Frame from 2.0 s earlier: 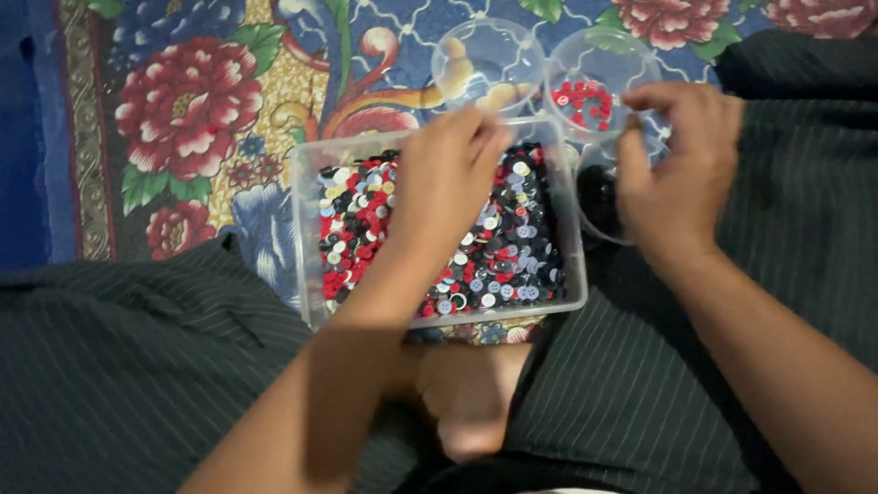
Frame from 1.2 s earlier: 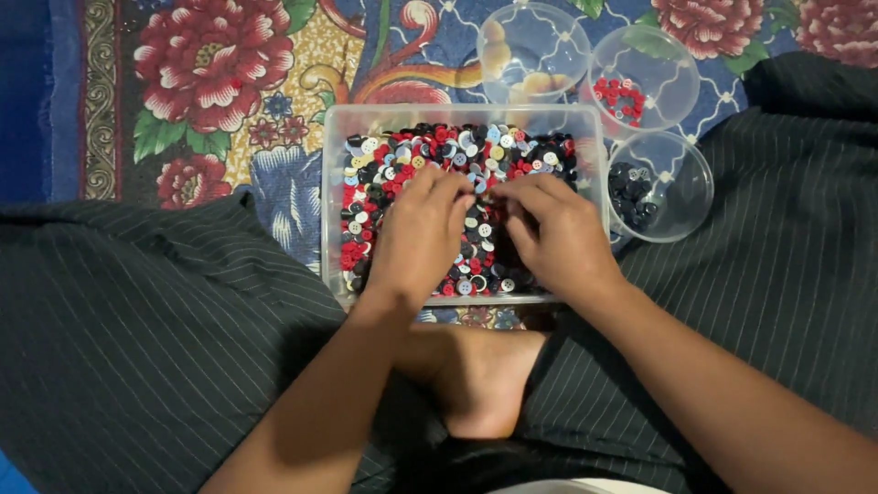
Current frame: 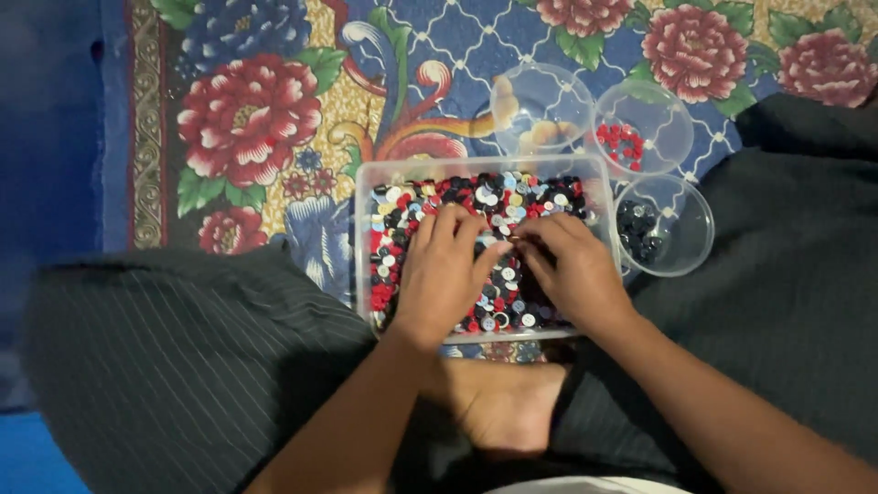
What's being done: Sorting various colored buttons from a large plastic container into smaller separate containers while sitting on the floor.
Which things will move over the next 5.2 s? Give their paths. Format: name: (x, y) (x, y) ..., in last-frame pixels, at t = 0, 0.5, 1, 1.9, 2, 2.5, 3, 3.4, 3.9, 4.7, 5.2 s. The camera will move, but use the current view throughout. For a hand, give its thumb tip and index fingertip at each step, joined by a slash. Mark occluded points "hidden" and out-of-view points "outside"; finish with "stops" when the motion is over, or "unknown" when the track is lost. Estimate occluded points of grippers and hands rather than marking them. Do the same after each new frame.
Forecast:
left hand: (505, 247)/(484, 229) (487, 243)/(489, 233) (518, 311)/(493, 270) (497, 293)/(499, 260) (494, 277)/(486, 262) (484, 252)/(482, 244) (495, 277)/(485, 261) (502, 249)/(492, 237) (499, 277)/(493, 271) (508, 258)/(487, 251) (495, 255)/(482, 257)
right hand: (524, 250)/(516, 237) (539, 243)/(525, 234) (534, 312)/(527, 282) (556, 248)/(551, 225) (559, 255)/(552, 225) (509, 295)/(507, 278) (510, 280)/(514, 261) (522, 278)/(525, 265) (523, 266)/(519, 250) (537, 239)/(538, 215) (523, 242)/(531, 233)

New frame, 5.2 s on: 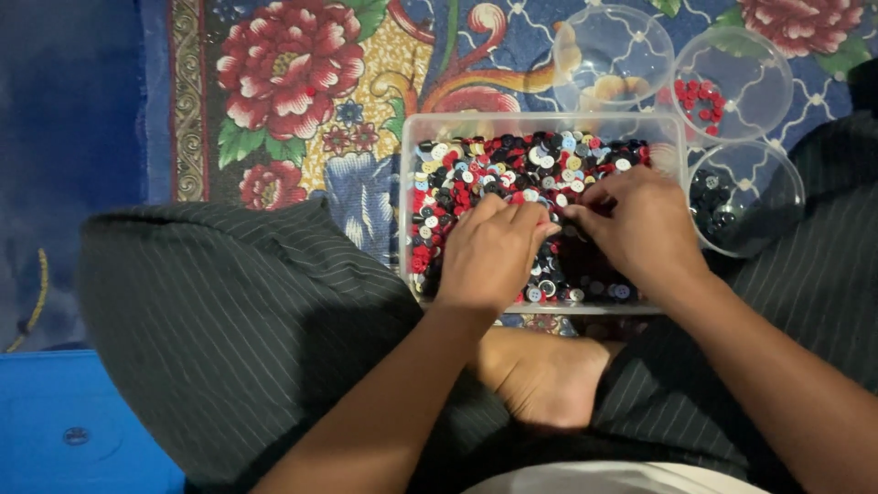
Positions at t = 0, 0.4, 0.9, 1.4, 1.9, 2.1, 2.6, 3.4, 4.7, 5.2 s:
small bunch of red buttons: hidden (613, 194) (608, 189) (594, 196) (621, 183) (620, 181) (589, 183) (580, 187) hidden (574, 179)
left hand: (551, 228)/(536, 231) (548, 228)/(537, 218) (552, 229)/(537, 224) (556, 205)/(540, 190) (516, 200)/(527, 191) (515, 199)/(516, 192) (532, 192)/(529, 177) (525, 194)/(540, 189) (535, 184)/(544, 183) (531, 184)/(534, 184)
right hand: (579, 216)/(589, 206) (605, 197)/(603, 191) (591, 208)/(599, 193) (576, 209)/(577, 196) (608, 193)/(624, 179) (615, 191)/(608, 183) (571, 194)/(579, 188) (562, 201)/(566, 189) (608, 168)/(608, 176) (575, 184)/(556, 178)

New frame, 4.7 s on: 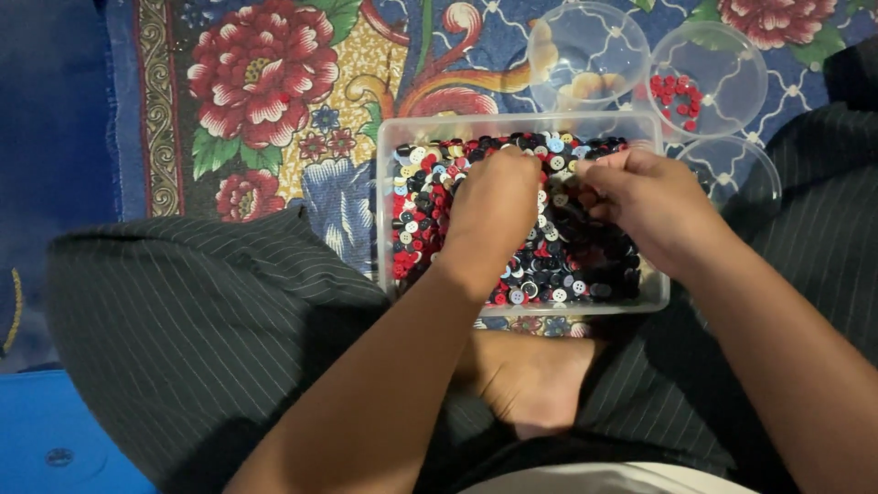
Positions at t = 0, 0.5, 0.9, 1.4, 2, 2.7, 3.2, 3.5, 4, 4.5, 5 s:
small bunch of red buttons: hidden (555, 182) (577, 198) (573, 210) (570, 198) (567, 205) (679, 92) stops
red button: hidden (519, 186) (524, 189) (537, 199) (541, 205) hidden hidden hidden hidden hidden hidden
left hand: (517, 188)/(526, 186) (511, 189)/(515, 188) (515, 195)/(523, 193) (527, 187)/(531, 187) (535, 191)/(535, 191) (525, 213)/(533, 215) (537, 224)/(529, 209) (550, 197)/(553, 186) (540, 218)/(542, 214) (523, 192)/(527, 183) (531, 197)/(534, 198)
right hand: (588, 170)/(588, 178) (557, 187)/(538, 181) (570, 191)/(568, 185) (563, 192)/(549, 181) (552, 214)/(548, 189) (549, 220)/(545, 202) (695, 93)/(692, 81) (709, 93)/(697, 75) (577, 195)/(575, 181) (601, 185)/(582, 168) (568, 210)/(568, 192)

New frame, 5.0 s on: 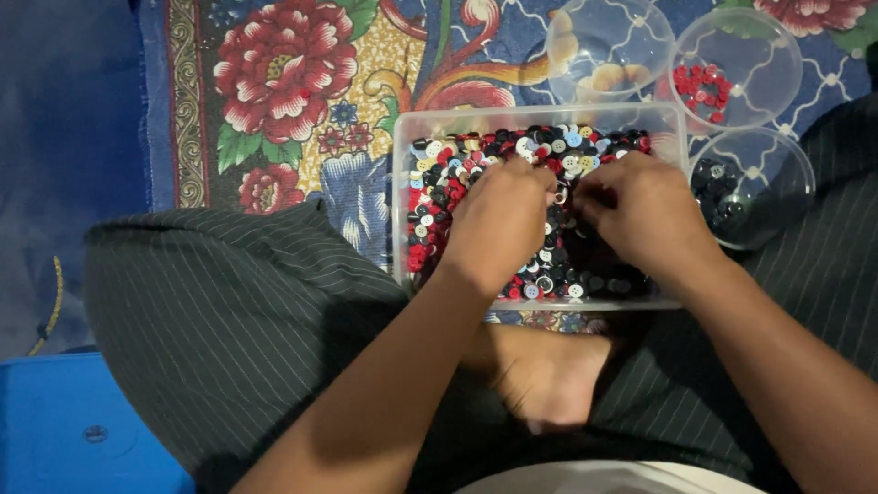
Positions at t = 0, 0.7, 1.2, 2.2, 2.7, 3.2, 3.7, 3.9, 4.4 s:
small bunch of red buttons: hidden (581, 172) (612, 170) (612, 179) (563, 202) (596, 189) (597, 181) (591, 190) (560, 215)
left hand: (545, 195)/(548, 196) (523, 194)/(534, 183) (522, 182)/(532, 175) (536, 183)/(533, 181) (519, 186)/(515, 179) (520, 196)/(511, 182) (534, 220)/(534, 217) (516, 224)/(531, 221) (519, 207)/(521, 202)
right hand: (583, 209)/(583, 191) (564, 185)/(563, 161) (575, 189)/(591, 175) (591, 195)/(592, 188) (546, 224)/(545, 201) (585, 191)/(580, 187) (600, 178)/(586, 172) (594, 189)/(577, 185) (542, 231)/(544, 216)

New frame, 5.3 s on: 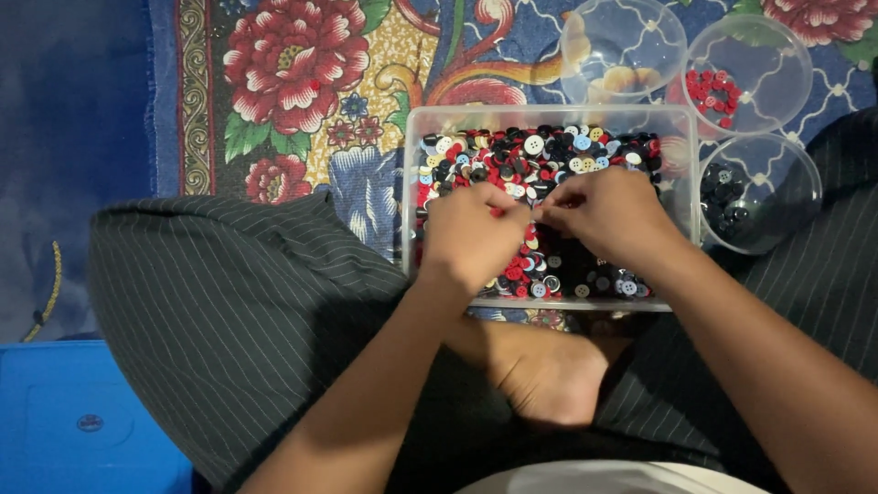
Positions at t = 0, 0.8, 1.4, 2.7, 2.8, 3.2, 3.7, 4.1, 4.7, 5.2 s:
small bunch of red buttons: (568, 203) (583, 195) (574, 219) (586, 215) (605, 204) (619, 203) (618, 196) (594, 210) (598, 200) (601, 192)
left hand: (521, 218)/(516, 218) (537, 218)/(536, 217) (532, 213)/(527, 217) (516, 240)/(512, 241) (523, 232)/(517, 231) (562, 234)/(534, 228) (534, 217)/(535, 217) (530, 225)/(518, 213) (536, 239)/(530, 227) (536, 232)/(527, 228)
right hand: (549, 218)/(551, 214) (601, 188)/(581, 193) (550, 245)/(560, 231) (569, 226)/(568, 215) (577, 212)/(579, 204) (587, 206)/(603, 219) (595, 199)/(596, 191) (586, 207)/(584, 210) (557, 217)/(534, 207) (575, 210)/(574, 205)

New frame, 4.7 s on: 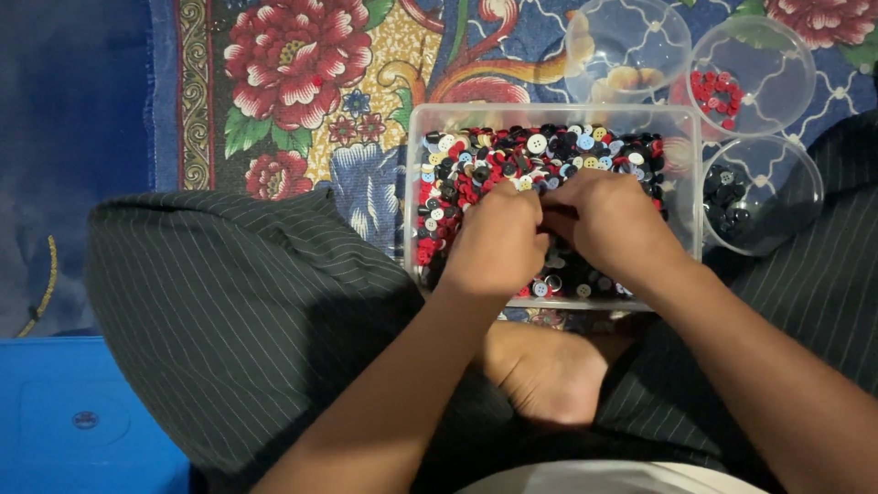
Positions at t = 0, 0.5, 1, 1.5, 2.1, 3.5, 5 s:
small bunch of red buttons: (602, 201) (605, 193) (582, 220) (598, 210) (617, 193) (721, 101) (701, 93)
left hand: (540, 238)/(534, 227) (540, 232)/(531, 228) (527, 211)/(539, 216) (538, 221)/(554, 220) (546, 228)/(540, 221) (596, 214)/(586, 223) (575, 200)/(574, 197)
right hand: (561, 217)/(538, 206) (580, 210)/(578, 205) (560, 248)/(563, 237) (587, 216)/(579, 220) (610, 196)/(597, 196) (740, 106)/(736, 88) (719, 109)/(713, 110)

